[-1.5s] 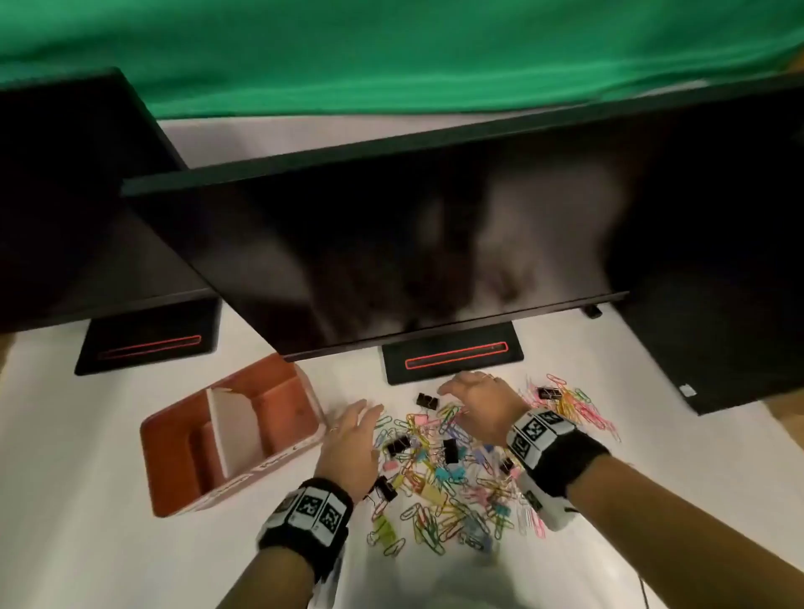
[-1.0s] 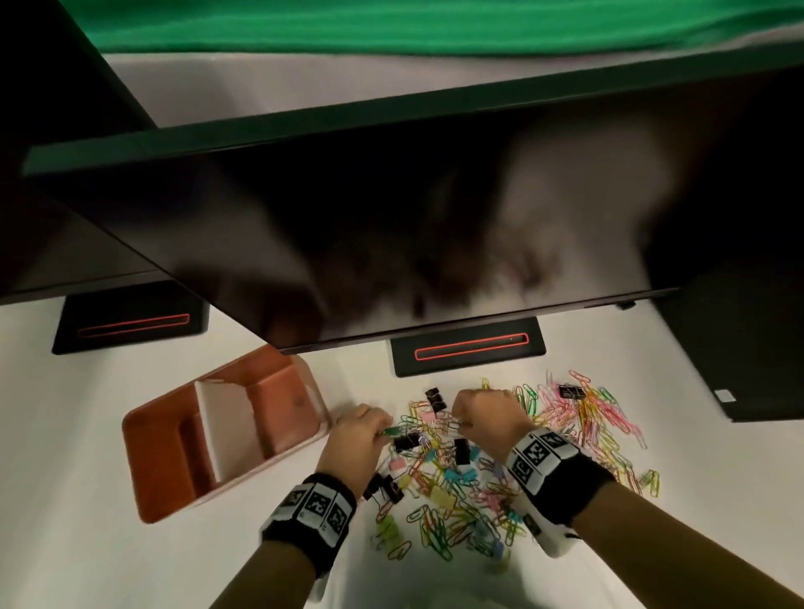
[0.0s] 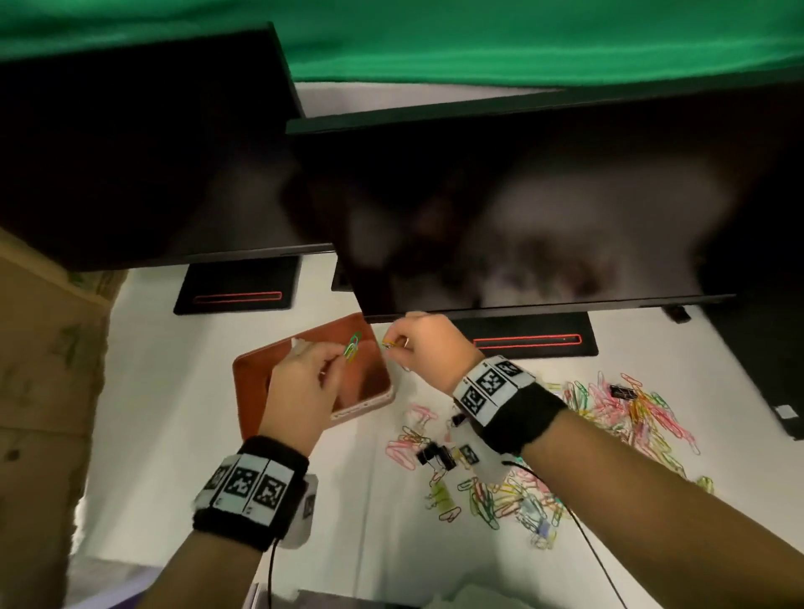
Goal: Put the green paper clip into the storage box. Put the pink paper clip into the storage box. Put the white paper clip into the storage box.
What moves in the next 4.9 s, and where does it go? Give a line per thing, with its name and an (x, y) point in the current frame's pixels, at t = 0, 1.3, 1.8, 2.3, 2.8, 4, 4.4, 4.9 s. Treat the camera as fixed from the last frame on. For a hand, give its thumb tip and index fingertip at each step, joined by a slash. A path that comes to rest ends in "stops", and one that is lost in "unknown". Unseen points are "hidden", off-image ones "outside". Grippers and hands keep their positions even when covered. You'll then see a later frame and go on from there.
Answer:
yellow paper clip: (387, 344) (346, 350) stops
pink paper clip: hidden (395, 442) (368, 409) (344, 378) stops
left hand: (342, 364)/(348, 354) (396, 445)/(396, 447) (342, 394)/(332, 363) (399, 433)/(404, 397) (401, 434)/(407, 424) (406, 438)/(404, 440) (397, 439)/(401, 444) (400, 443)/(404, 447)
right hand: (385, 351)/(385, 339) (424, 406)/(420, 411) (350, 351)/(350, 340) (464, 383)/(455, 372) (476, 399)/(464, 391) (501, 406)/(492, 392) (501, 407)/(497, 401) (491, 404)/(487, 408)

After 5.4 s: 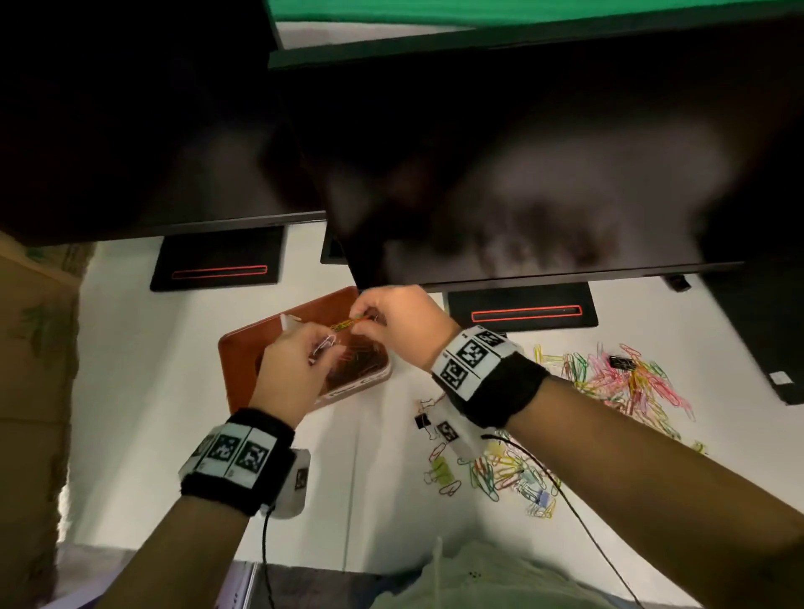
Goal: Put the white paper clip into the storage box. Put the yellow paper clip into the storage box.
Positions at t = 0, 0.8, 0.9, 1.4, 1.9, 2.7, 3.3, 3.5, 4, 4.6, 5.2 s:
white paper clip: (323, 345) (335, 368) (335, 368) (335, 368) (335, 368) (335, 368) (335, 368) (335, 368) (335, 368) hidden hidden
black binder clip: (428, 418) (427, 416) (420, 407) hidden hidden (395, 391) stops
left hand: (341, 349)/(339, 336) (429, 425)/(437, 403) (424, 419)/(429, 394) (429, 389)/(428, 358) (426, 386)/(435, 384) (444, 445)/(441, 443) (441, 474)/(440, 465) (469, 519)/(467, 497) (450, 477)/(447, 477) (336, 354)/(331, 338) (482, 489)/(476, 435)
right hand: (353, 327)/(349, 316) (459, 389)/(455, 386) (461, 373)/(457, 372) (452, 409)/(453, 389) (463, 389)/(464, 392) (473, 437)/(473, 416) (479, 413)/(469, 412) (475, 408)/(465, 402) (485, 407)/(477, 395) (346, 338)/(342, 311) (519, 468)/(515, 452)

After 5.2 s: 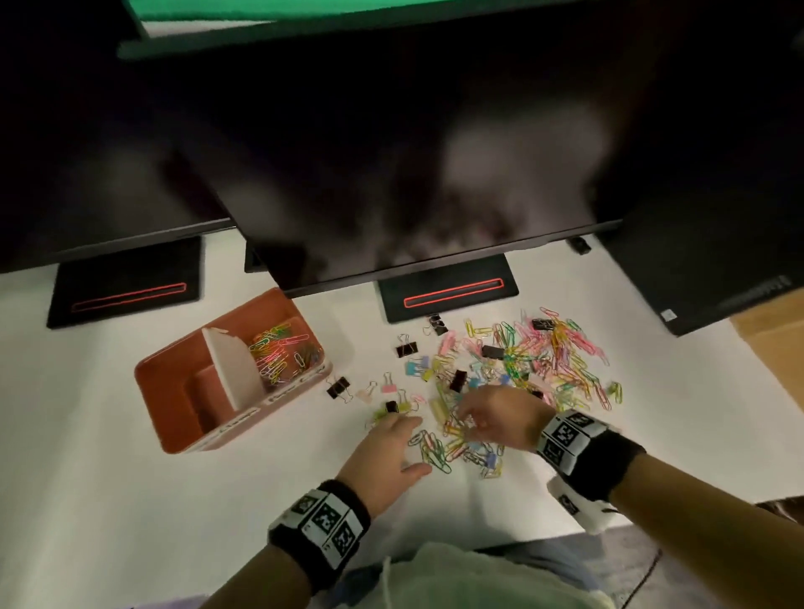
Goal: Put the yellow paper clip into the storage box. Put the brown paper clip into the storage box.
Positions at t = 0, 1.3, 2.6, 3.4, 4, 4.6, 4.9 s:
left hand: (433, 463)/(423, 414) (398, 405)/(398, 402) (434, 382)/(438, 355) (403, 372)/(410, 362) (439, 389)/(417, 360) (408, 391)/(412, 369) (402, 383)/(410, 382)
right hand: (464, 436)/(460, 422) (443, 376)/(439, 370) (451, 347)/(438, 337) (465, 360)/(456, 347) (495, 327)/(494, 318) (486, 357)/(474, 345) (485, 358)/(478, 354)

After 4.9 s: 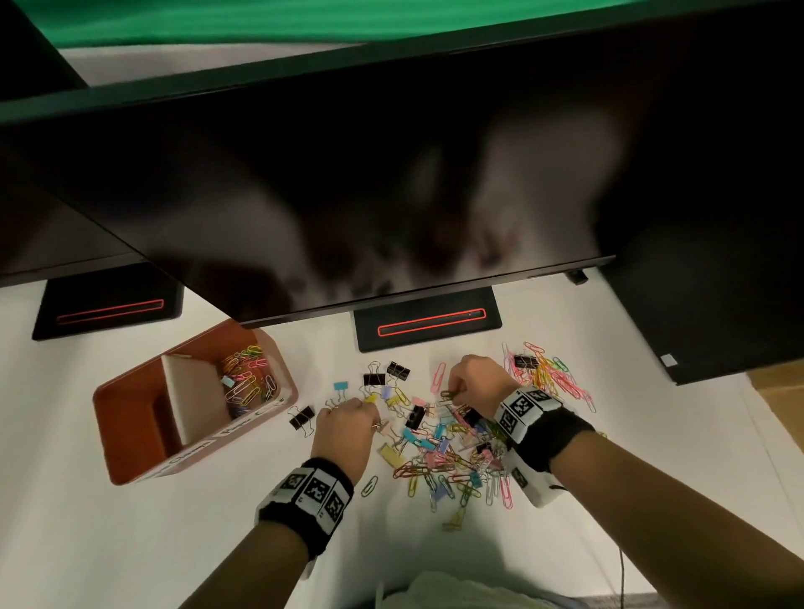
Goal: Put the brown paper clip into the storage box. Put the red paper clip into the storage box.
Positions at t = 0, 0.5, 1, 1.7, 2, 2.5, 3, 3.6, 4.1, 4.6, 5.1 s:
yellow paper clip: hidden hidden (372, 401) (301, 385) (267, 378) (200, 363) hidden hidden hidden hidden hidden
brown paper clip: (448, 394) (435, 377) (445, 383) (445, 402) (445, 391) (238, 349) hidden hidden hidden hidden hidden
left hand: (365, 419)/(375, 417) (380, 405)/(391, 395) (373, 409)/(380, 393) (376, 407)/(388, 398) (363, 407)/(370, 403) (203, 370)/(204, 368) (305, 445)/(313, 429) (354, 424)/(357, 425) (342, 430)/(352, 427) (370, 482)/(369, 472) (376, 488)/(382, 476)
right hand: (456, 396)/(451, 390) (436, 378)/(428, 368) (449, 389)/(443, 379) (449, 402)/(440, 398) (453, 391)/(442, 387) (234, 355)/(232, 351) (367, 373)/(367, 369) (400, 391)/(395, 378) (402, 387)/(394, 388) (418, 463)/(404, 446) (450, 514)/(440, 488)

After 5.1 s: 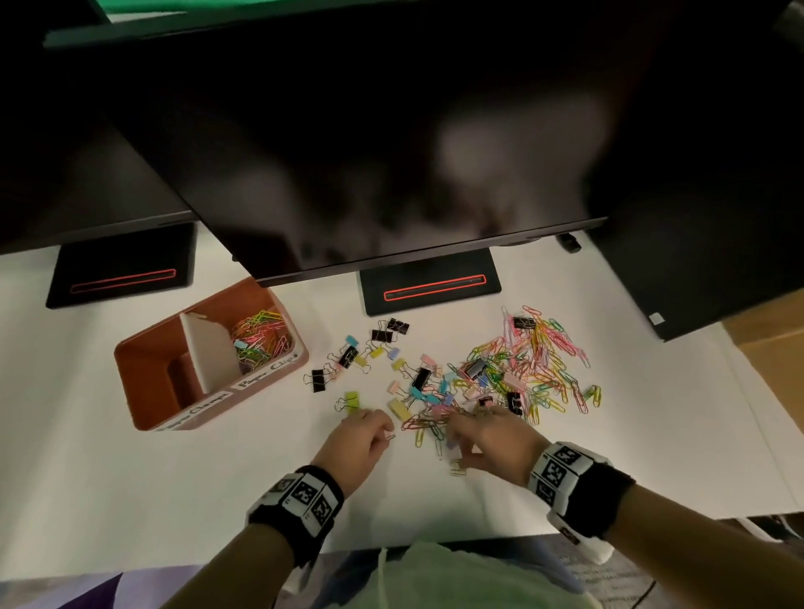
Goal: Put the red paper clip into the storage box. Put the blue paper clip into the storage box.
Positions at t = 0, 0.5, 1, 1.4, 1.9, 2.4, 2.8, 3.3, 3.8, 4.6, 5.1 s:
brownish orange paper clip: hidden hidden (401, 410) (384, 418) (380, 420) hidden hidden hidden hidden hidden hidden
left hand: (387, 436)/(392, 426) (415, 416)/(420, 405) (390, 409)/(394, 405) (372, 415)/(377, 411) (365, 419)/(372, 418) (222, 341)/(222, 333) (267, 358)/(276, 337) (432, 436)/(431, 402) (422, 414)/(418, 412) (419, 413)/(411, 414) (412, 411)/(413, 404)
right hand: (457, 456)/(447, 434) (452, 442)/(445, 435) (448, 443)/(445, 438) (434, 440)/(426, 437) (420, 434)/(421, 435) (294, 346)/(287, 347) (304, 338)/(299, 336) (473, 430)/(457, 397) (453, 401)/(451, 391) (460, 388)/(456, 383) (476, 380)/(461, 373)

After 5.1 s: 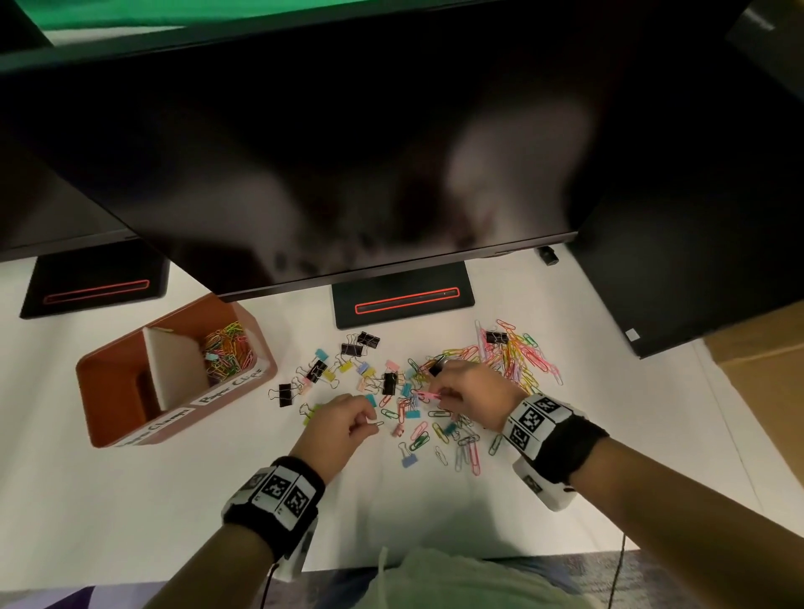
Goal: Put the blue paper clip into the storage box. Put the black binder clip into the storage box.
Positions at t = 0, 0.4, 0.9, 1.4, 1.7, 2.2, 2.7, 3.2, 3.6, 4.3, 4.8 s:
dark paper clip: (376, 423) (382, 420) (388, 416) (288, 358) hidden hidden hidden hidden hidden hidden hidden
pink paper clip: hidden hidden hidden (365, 357) (191, 320) hidden hidden hidden hidden hidden hidden
small light blue binder clip: (211, 357) (211, 357) (211, 357) (211, 357) (211, 357) (211, 357) (211, 357) (211, 357) (211, 357) (176, 353) (179, 344)
left hand: (375, 429)/(376, 422) (386, 410)/(385, 403) (376, 430)/(377, 426) (288, 366)/(287, 366) (213, 374)/(214, 363) (164, 415)/(161, 421) (166, 412)/(160, 418) (164, 409)/(160, 414) (163, 408)/(157, 416) stops
right hand: (439, 398)/(426, 390) (418, 434)/(408, 438) (438, 424)/(430, 423) (364, 356)/(355, 357) (198, 320)/(190, 320) (199, 362)/(187, 350) (215, 371)/(215, 368) (186, 334)/(187, 326) (220, 356)/(215, 350) (180, 356)/(186, 352) (183, 348)/(177, 343)

